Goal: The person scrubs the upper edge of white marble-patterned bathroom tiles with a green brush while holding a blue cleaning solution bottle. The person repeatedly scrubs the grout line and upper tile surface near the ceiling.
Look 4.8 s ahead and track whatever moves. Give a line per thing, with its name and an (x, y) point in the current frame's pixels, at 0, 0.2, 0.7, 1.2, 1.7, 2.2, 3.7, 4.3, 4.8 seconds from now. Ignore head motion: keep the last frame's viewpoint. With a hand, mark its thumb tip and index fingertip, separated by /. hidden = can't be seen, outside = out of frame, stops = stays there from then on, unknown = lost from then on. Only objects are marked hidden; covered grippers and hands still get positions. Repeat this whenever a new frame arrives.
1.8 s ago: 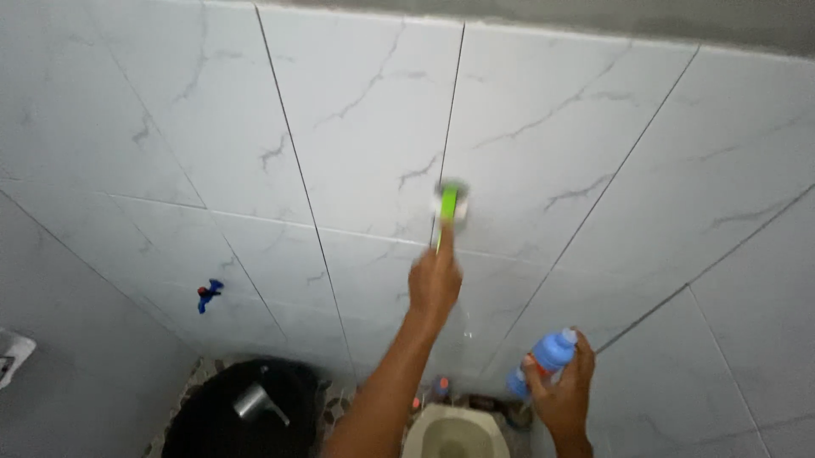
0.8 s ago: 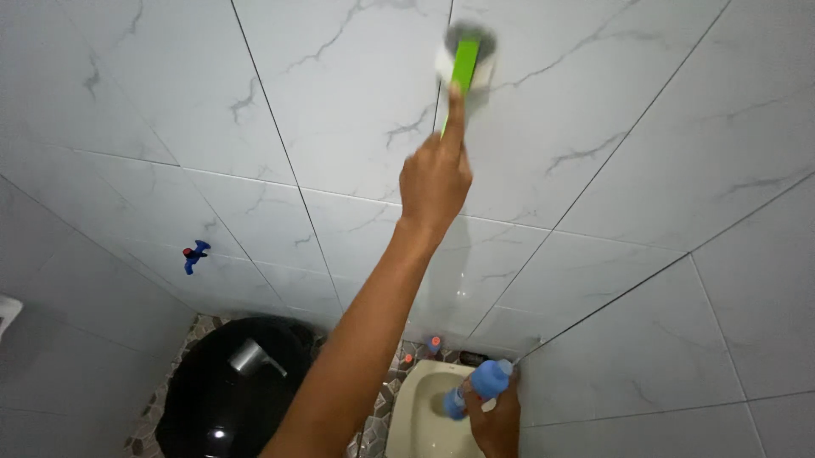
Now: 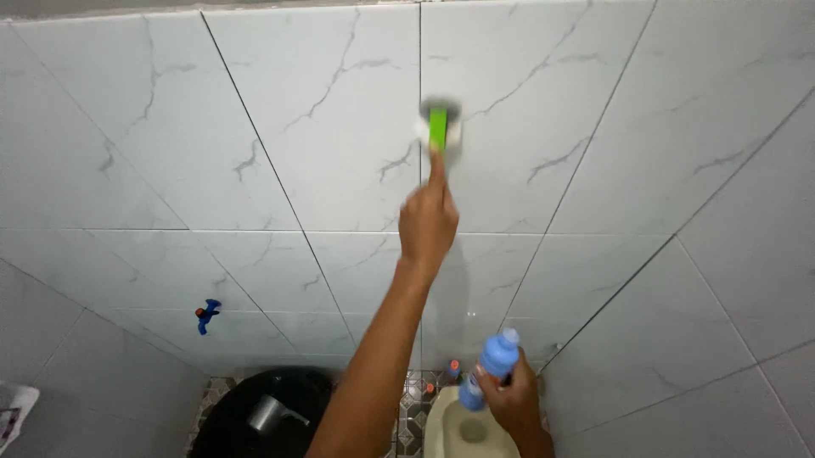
green scrub brush: (438, 135) (435, 263) (439, 132) (462, 219) (453, 217) (464, 200) (555, 218) (523, 251) (399, 257)
blue cleaning solution bottle: (490, 369) (479, 362) (474, 367) (461, 304) (448, 294) (401, 250) (381, 176) (385, 184) (382, 185)
left hand: (438, 194)/(433, 149) (434, 304)/(430, 267) (438, 187)/(433, 146) (468, 239)/(463, 227) (455, 348)/(449, 282) (417, 286)/(394, 240) (399, 203)/(376, 180) (404, 211)/(379, 187) (402, 212)/(375, 190)
right hand: (479, 369)/(494, 368) (466, 362)/(483, 357) (461, 367)/(479, 360) (452, 299)/(463, 283) (439, 290)/(451, 285) (457, 259)/(466, 233) (525, 255)/(545, 243) (504, 288)/(503, 289) (388, 298)/(402, 281)

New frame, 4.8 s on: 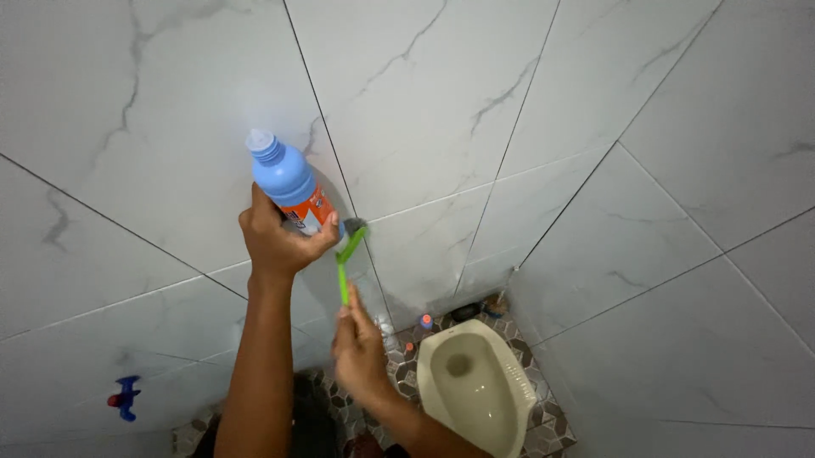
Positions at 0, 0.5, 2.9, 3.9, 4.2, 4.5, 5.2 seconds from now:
green scrub brush: (345, 257) (492, 192) (381, 219) (487, 164) (436, 196) (376, 228) (341, 241)
blue cleaning solution bottle: (294, 190) (286, 191) (284, 192) (261, 168) (273, 180) stops
left hand: (335, 216)/(287, 199) (330, 211)/(287, 198) (328, 209)/(280, 190) (303, 196)/(252, 167) (311, 201)/(259, 176) (316, 199)/(268, 183) (311, 197)/(264, 181)
right hand: (351, 311)/(359, 282) (481, 245)/(478, 236) (394, 272)/(395, 243) (467, 207)/(486, 188) (437, 246)/(436, 229) (393, 278)/(390, 251) (361, 289)/(356, 264)

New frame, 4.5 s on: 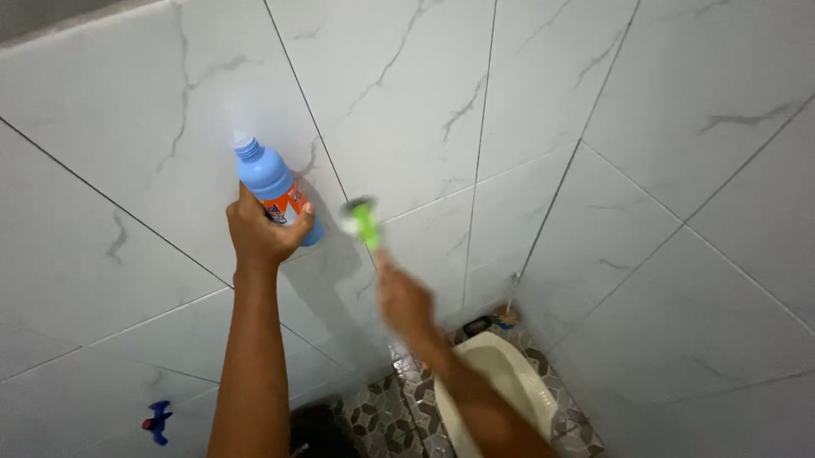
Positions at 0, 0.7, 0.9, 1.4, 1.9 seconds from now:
green scrub brush: (367, 230) (337, 243) (411, 191) (389, 202) (459, 160)
right hand: (385, 273)/(381, 250) (357, 284)/(352, 263) (420, 242)/(415, 229) (403, 250)/(394, 235) (456, 203)/(462, 181)

